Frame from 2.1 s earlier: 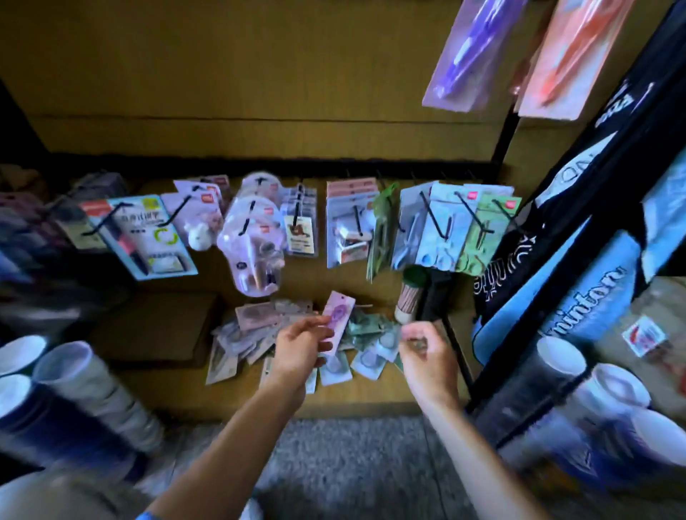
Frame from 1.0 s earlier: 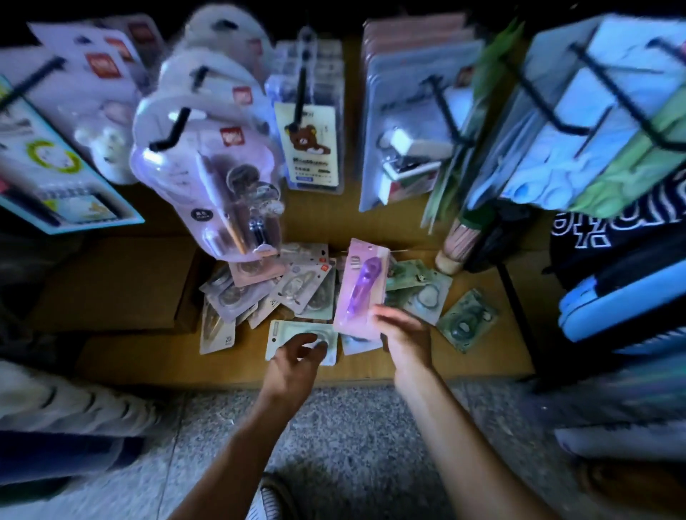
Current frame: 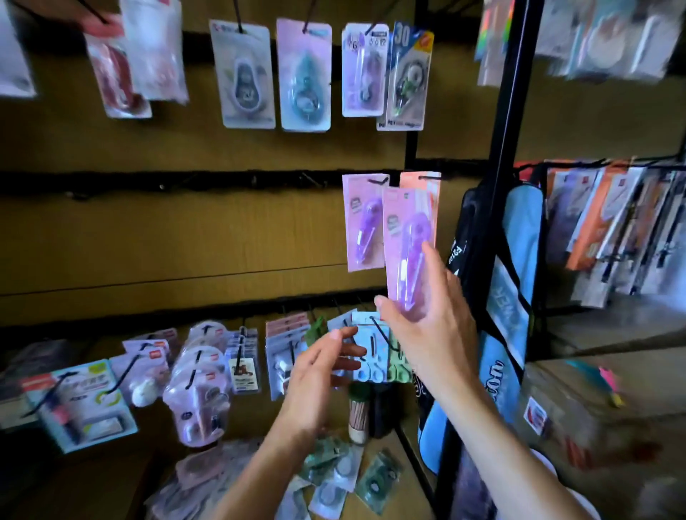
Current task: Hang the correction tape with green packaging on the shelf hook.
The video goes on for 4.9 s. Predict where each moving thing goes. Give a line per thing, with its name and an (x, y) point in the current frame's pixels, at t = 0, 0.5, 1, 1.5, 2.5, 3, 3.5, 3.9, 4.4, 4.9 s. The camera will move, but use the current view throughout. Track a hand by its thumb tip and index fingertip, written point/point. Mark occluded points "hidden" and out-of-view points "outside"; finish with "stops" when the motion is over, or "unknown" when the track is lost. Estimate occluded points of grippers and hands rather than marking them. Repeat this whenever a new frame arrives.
purple correction tape in pink pack: (409, 252) (388, 225) (374, 222) (360, 220) (355, 218) (361, 220) stops
orange correction tape packs: (426, 191) (426, 191) (426, 191) (426, 191) (426, 191) (426, 191) (415, 212) (412, 215) (416, 208) (416, 208)
left hand: (337, 328)/(362, 329) (322, 352)/(340, 349) (317, 367)/(331, 362) (286, 387)/(299, 378) (285, 367)/(296, 362) (284, 374)/(296, 367) (316, 324)/(322, 314) (342, 300)/(349, 288) (356, 230)/(334, 209) (367, 226)/(361, 214)
right hand: (379, 301)/(425, 243) (369, 270)/(407, 216) (362, 264)/(389, 214) (345, 280)/(372, 233) (341, 235)/(353, 189) (352, 236)/(361, 191) (403, 222)/(419, 192) (411, 213)/(436, 195) (360, 227)/(385, 208) (366, 225)/(368, 215)

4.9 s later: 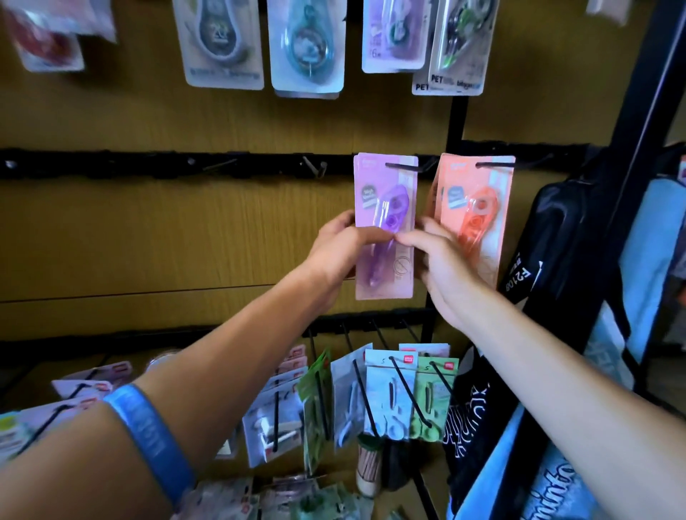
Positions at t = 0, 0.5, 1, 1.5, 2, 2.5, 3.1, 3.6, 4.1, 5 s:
purple correction tape in pink pack: (386, 225) (420, 225) (458, 263) (429, 453) (480, 423) (557, 231) (564, 241) (548, 232) (546, 229) (482, 224)
purple correction tape in pink pack: hidden hidden hidden (354, 372) (384, 408) (376, 387) (373, 391) (379, 396) (372, 405) (370, 409)
left hand: (392, 237)/(384, 216) (426, 240)/(421, 216) (475, 273)/(452, 237) (423, 418)/(396, 389) (370, 404)/(388, 386) (356, 381)/(372, 370) (351, 386)/(366, 373) (357, 392)/(375, 381) (348, 399)/(365, 386) (345, 401)/(362, 386)
right hand: (390, 235)/(393, 218) (433, 234)/(428, 204) (485, 283)/(471, 213) (404, 517)/(416, 420) (437, 447)/(472, 388) (509, 278)/(580, 223) (514, 284)/(594, 228) (509, 280)/(582, 222) (504, 276)/(582, 216) (449, 264)/(494, 224)

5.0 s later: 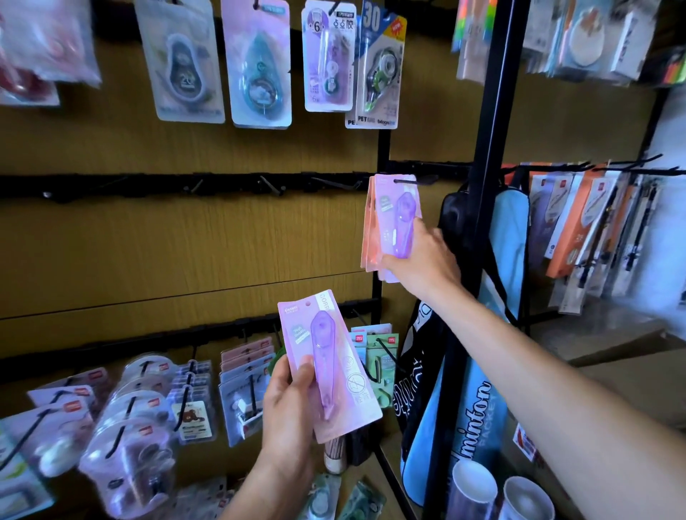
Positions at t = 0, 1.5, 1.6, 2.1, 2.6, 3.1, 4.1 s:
purple correction tape in pink pack: (400, 225) (377, 230) stops
purple correction tape in pink pack: (328, 365) (456, 208) (455, 210) (460, 224) (453, 227) (402, 222) (379, 227)
purple correction tape in pink pack: hidden (322, 345) (319, 347) (316, 354) (316, 356) (317, 355) (456, 223)
left hand: (309, 360)/(320, 348) (298, 330)/(333, 326) (296, 334)/(332, 330) (291, 341)/(323, 335) (291, 341)/(325, 338) (291, 340)/(326, 338) (332, 355)/(358, 343)
right hand: (380, 256)/(411, 225) (427, 242)/(465, 207) (426, 243)/(464, 208) (427, 260)/(468, 226) (423, 262)/(463, 223) (378, 261)/(408, 215) (426, 270)/(466, 220)

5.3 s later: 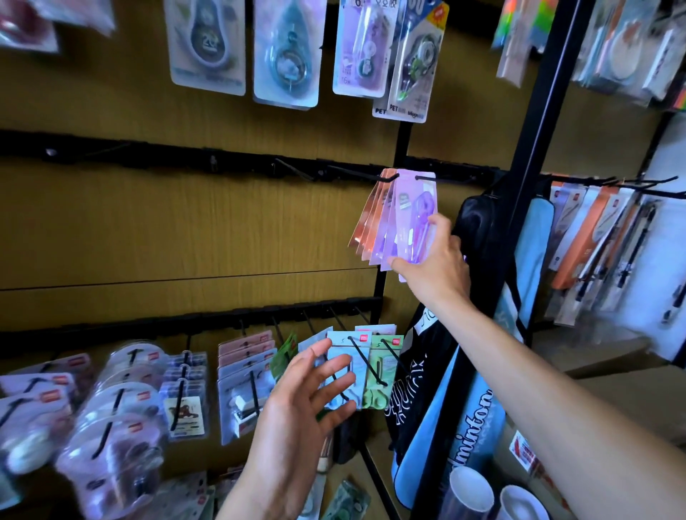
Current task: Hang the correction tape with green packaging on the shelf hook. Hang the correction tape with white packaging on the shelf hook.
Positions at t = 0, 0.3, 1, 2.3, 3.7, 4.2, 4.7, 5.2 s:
green correction tape pack: (347, 503) (347, 503) (347, 503) outside outside (362, 463) (408, 254) (388, 223)
light green panda correction tape pack: hidden hidden (279, 498) (291, 479) (240, 504) (267, 399) (270, 362) (277, 368)
green correction tape pack: hidden hidden outside (285, 519) outside (273, 493) (284, 443) (292, 443)
left hand: (312, 351)/(335, 342) (283, 354)/(306, 344) outside (296, 490)/(277, 483) outside (270, 439)/(287, 425) (279, 391)/(285, 378) (286, 395)/(291, 385)
right hand: (394, 259)/(428, 219) (381, 261)/(418, 229) outside outside/(329, 509) outside (307, 487)/(366, 421) (359, 280)/(420, 227) (347, 245)/(405, 197)

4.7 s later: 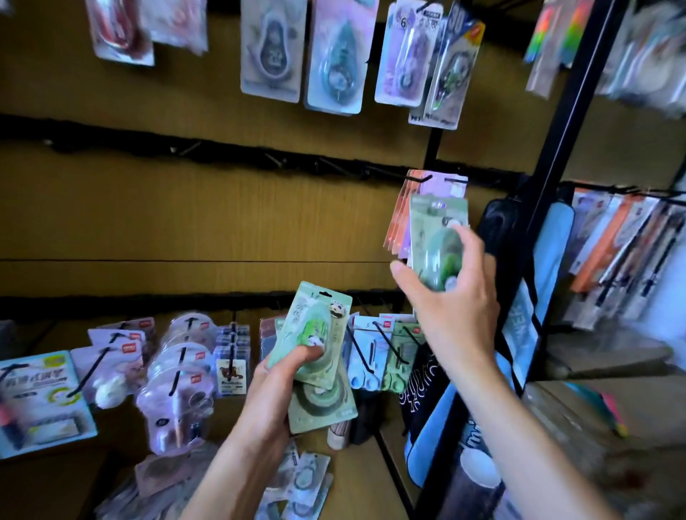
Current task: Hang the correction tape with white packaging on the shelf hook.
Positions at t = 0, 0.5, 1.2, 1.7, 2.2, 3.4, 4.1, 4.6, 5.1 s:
green correction tape pack: (438, 242) (421, 218) (366, 210) stops
light green panda correction tape pack: (313, 330) (318, 337) (288, 326) (356, 285) (434, 215) (377, 213) stops
green correction tape pack: (322, 399) (327, 400) (302, 391) (303, 356) (298, 361) (285, 349) (430, 243) (424, 225) (393, 216)
left hand: (322, 353)/(325, 345) (327, 357)/(328, 352) (301, 349)/(300, 331) (335, 388)/(327, 362) (321, 363)/(312, 347) (295, 333)/(308, 335) (295, 328)/(322, 313) (297, 334)/(327, 326) (280, 331)/(313, 323)
right hand: (395, 263)/(449, 222) (384, 235)/(436, 196) (309, 293)/(332, 271) (315, 307)/(355, 281) (396, 235)/(450, 197) (302, 336)/(314, 291) (413, 262)/(437, 219) (413, 232)/(440, 193) (379, 223)/(405, 193)

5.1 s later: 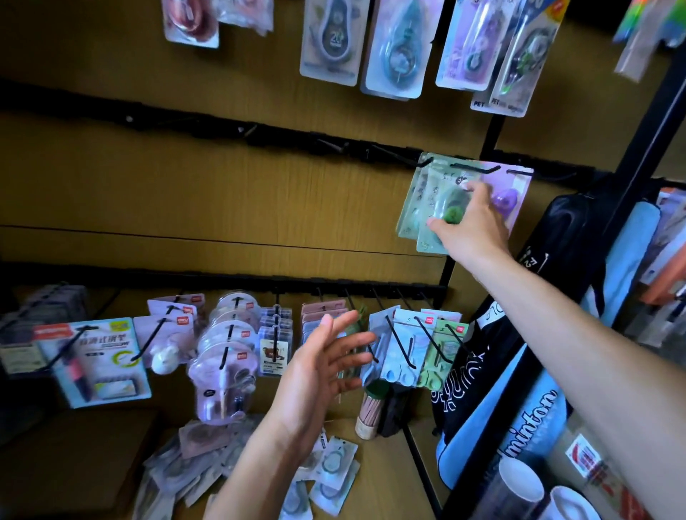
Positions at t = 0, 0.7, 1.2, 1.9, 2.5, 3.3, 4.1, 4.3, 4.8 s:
green correction tape pack: (450, 207) (433, 220) stops
white and mint correction tape pack: (333, 461) (333, 461) (333, 461) (344, 452) (357, 465) (443, 426) (455, 223) (443, 206) (432, 215)
white and pale blue correction tape pack: (332, 490) (332, 490) (332, 490) (332, 470) (346, 483) (401, 447) (351, 286) (343, 287) (336, 306)
left hand: (331, 317)/(361, 312) (334, 426)/(343, 422) (302, 484)/(304, 477) outside (323, 499)/(324, 494) (392, 404)/(404, 398) (360, 283)/(374, 264) (353, 285)/(365, 265) (348, 301)/(358, 281)
right hand: (434, 214)/(465, 183) (363, 444)/(367, 443) (343, 492)/(359, 503) (326, 501)/(339, 470) (346, 488)/(361, 466) (402, 440)/(422, 420) (436, 259)/(459, 217) (423, 243)/(446, 203) (415, 248)/(438, 210)

